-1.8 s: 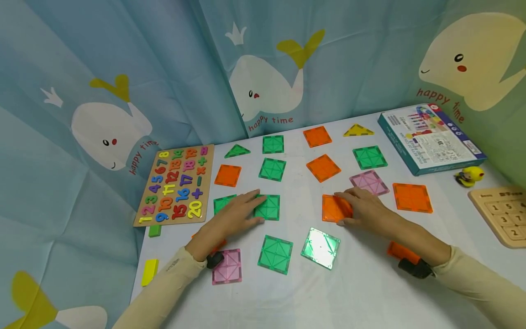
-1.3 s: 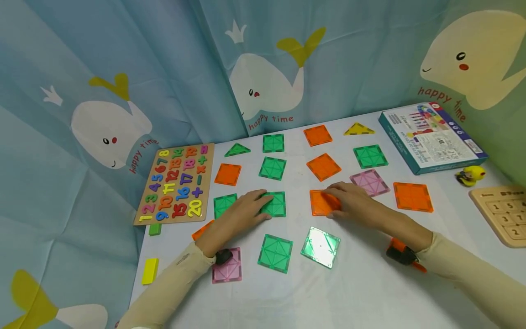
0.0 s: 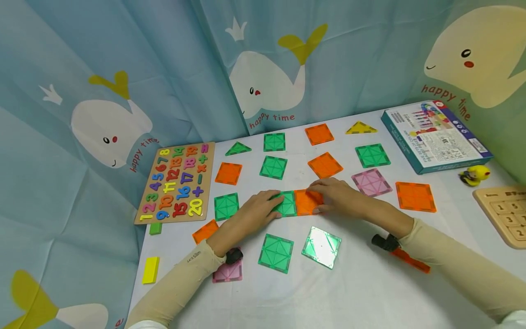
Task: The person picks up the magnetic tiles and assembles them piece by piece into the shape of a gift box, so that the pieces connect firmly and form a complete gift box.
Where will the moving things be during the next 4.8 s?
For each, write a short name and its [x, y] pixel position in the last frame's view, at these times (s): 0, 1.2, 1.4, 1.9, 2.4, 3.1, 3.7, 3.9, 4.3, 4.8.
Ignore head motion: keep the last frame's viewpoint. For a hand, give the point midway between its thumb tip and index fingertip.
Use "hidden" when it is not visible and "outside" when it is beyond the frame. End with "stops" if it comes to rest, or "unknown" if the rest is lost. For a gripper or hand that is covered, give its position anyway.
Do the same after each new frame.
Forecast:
orange square magnetic tile: [325, 166] [323, 166] [321, 166] [309, 172] [304, 178] stops
green square magnetic tile: [274, 167] [274, 167] [274, 167] [274, 167] [274, 167] [275, 167] [278, 177] stops
left hand: [293, 206] [293, 206] [294, 206] [293, 206] [293, 206] [290, 182] [296, 191] stops
right hand: [320, 200] [333, 165] [331, 165] [320, 170] [312, 183] [312, 195] [312, 195] [313, 195] [326, 195] [380, 192]

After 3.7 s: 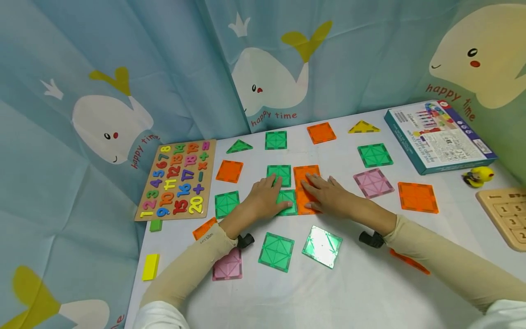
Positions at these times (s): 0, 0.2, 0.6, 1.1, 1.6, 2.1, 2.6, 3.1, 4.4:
pink square magnetic tile: [373, 184] [373, 184] [373, 184] [370, 184] [340, 200] stops
green square magnetic tile: [375, 155] [375, 155] [375, 155] [375, 155] [375, 155] [375, 155] [371, 153] [340, 172] [334, 171]
right hand: [314, 195] [314, 194] [328, 195] [382, 192] [354, 212] [348, 211] [380, 161] [351, 185] unknown

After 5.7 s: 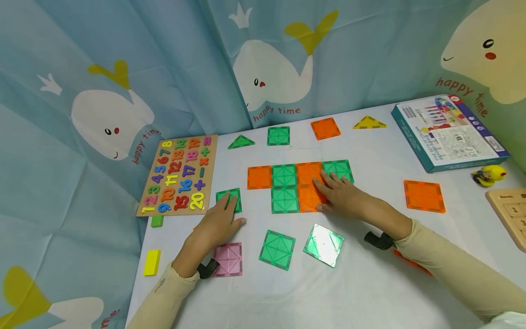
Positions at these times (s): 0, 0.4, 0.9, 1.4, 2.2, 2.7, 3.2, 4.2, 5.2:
green square magnetic tile: [228, 200] [244, 206] [262, 199] [256, 197] stops
green square magnetic tile: [279, 136] [279, 136] [279, 136] [279, 136] [284, 146] [282, 154] stops
orange square magnetic tile: [325, 128] [325, 128] [325, 128] [325, 128] [325, 128] [325, 128] [323, 128] [305, 151] [306, 152]
green square magnetic tile: [278, 249] [278, 249] [278, 249] [278, 249] [278, 249] [278, 249] [278, 249] [276, 249] [284, 239]
left hand: [251, 208] [266, 215] [280, 202] [284, 197] [283, 198] [283, 198] [283, 198] [293, 221] unknown

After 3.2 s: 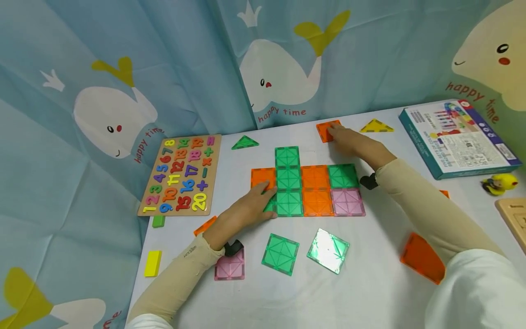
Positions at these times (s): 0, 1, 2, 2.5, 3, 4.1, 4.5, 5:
orange square magnetic tile: [330, 131] [311, 154] stops
green square magnetic tile: [280, 254] [280, 255] [291, 246] [299, 239] stops
green square magnetic tile: [328, 250] [328, 250] [328, 250] [327, 249] [320, 232] stops
left hand: [287, 201] [297, 225] unknown
right hand: [339, 135] [315, 171] [331, 198] [334, 269] [328, 247] [366, 191] [365, 189] [361, 180]

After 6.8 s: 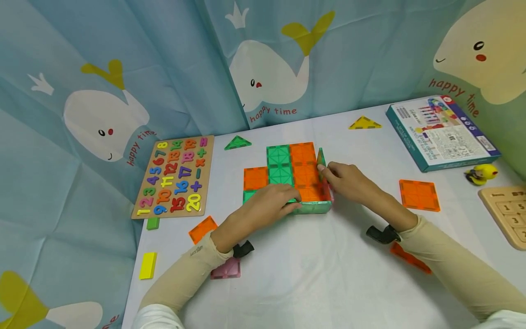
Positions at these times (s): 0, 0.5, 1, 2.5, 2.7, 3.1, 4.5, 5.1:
green square magnetic tile: [283, 197] [283, 197] [283, 197] [282, 195] [282, 194] [271, 185] [269, 179] [269, 179]
orange square magnetic tile: [311, 195] [311, 195] [311, 195] [309, 194] [309, 194] [289, 200] [271, 197] [271, 197]
orange square magnetic tile: [307, 175] [307, 175] [307, 175] [306, 174] [307, 174] [305, 184] [299, 193] [299, 193]
green square magnetic tile: [281, 175] [281, 175] [281, 175] [281, 175] [282, 175] [288, 169] [294, 176] [294, 176]
pink square magnetic tile: [327, 191] [327, 192] [327, 192] [328, 189] [326, 190] [299, 210] [272, 211] [272, 211]
green square magnetic tile: [321, 162] [322, 162] [322, 162] [322, 164] [323, 164] [319, 189] [303, 207] [303, 207]
orange square magnetic tile: [256, 178] [256, 178] [256, 178] [265, 168] [266, 166] [276, 153] [291, 156] [291, 156]
green square magnetic tile: [249, 196] [249, 196] [256, 202] [265, 193] [265, 191] [258, 169] [266, 159] [266, 159]
green square magnetic tile: [279, 155] [279, 155] [279, 155] [279, 155] [280, 154] [304, 154] [321, 169] [309, 164]
orange square magnetic tile: [302, 153] [302, 153] [302, 153] [303, 152] [306, 153] [322, 166] [328, 193] [317, 189]
green square magnetic tile: [289, 207] [282, 209] [282, 209] [283, 209] [280, 207] [258, 190] [254, 173] [254, 173]
green square magnetic tile: [314, 207] [314, 207] [314, 207] [315, 207] [312, 209] [278, 210] [255, 198] [255, 198]
left hand: [310, 206] [270, 190] [259, 189] [277, 213] [273, 211] [261, 191] [265, 171] [266, 170]
right hand: [334, 175] [330, 162] [331, 165] [332, 151] [335, 151] [338, 177] [343, 181] [325, 175]

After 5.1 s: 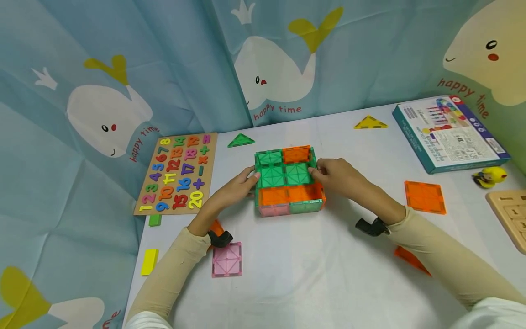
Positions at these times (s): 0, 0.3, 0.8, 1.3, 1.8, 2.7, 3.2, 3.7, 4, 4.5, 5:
orange square magnetic tile: [425, 197] [425, 197] [425, 197] [425, 197] [418, 193] [314, 157] [273, 163] stops
orange square magnetic tile: [412, 260] [412, 260] [412, 260] [412, 260] [412, 260] [412, 260] [412, 260] [412, 260] [412, 260] [412, 260] [417, 251]
right hand: [329, 175] [329, 177] [380, 175] [436, 194] [428, 191] [325, 158] [284, 164] [280, 166] [287, 162] [367, 191] [424, 242]

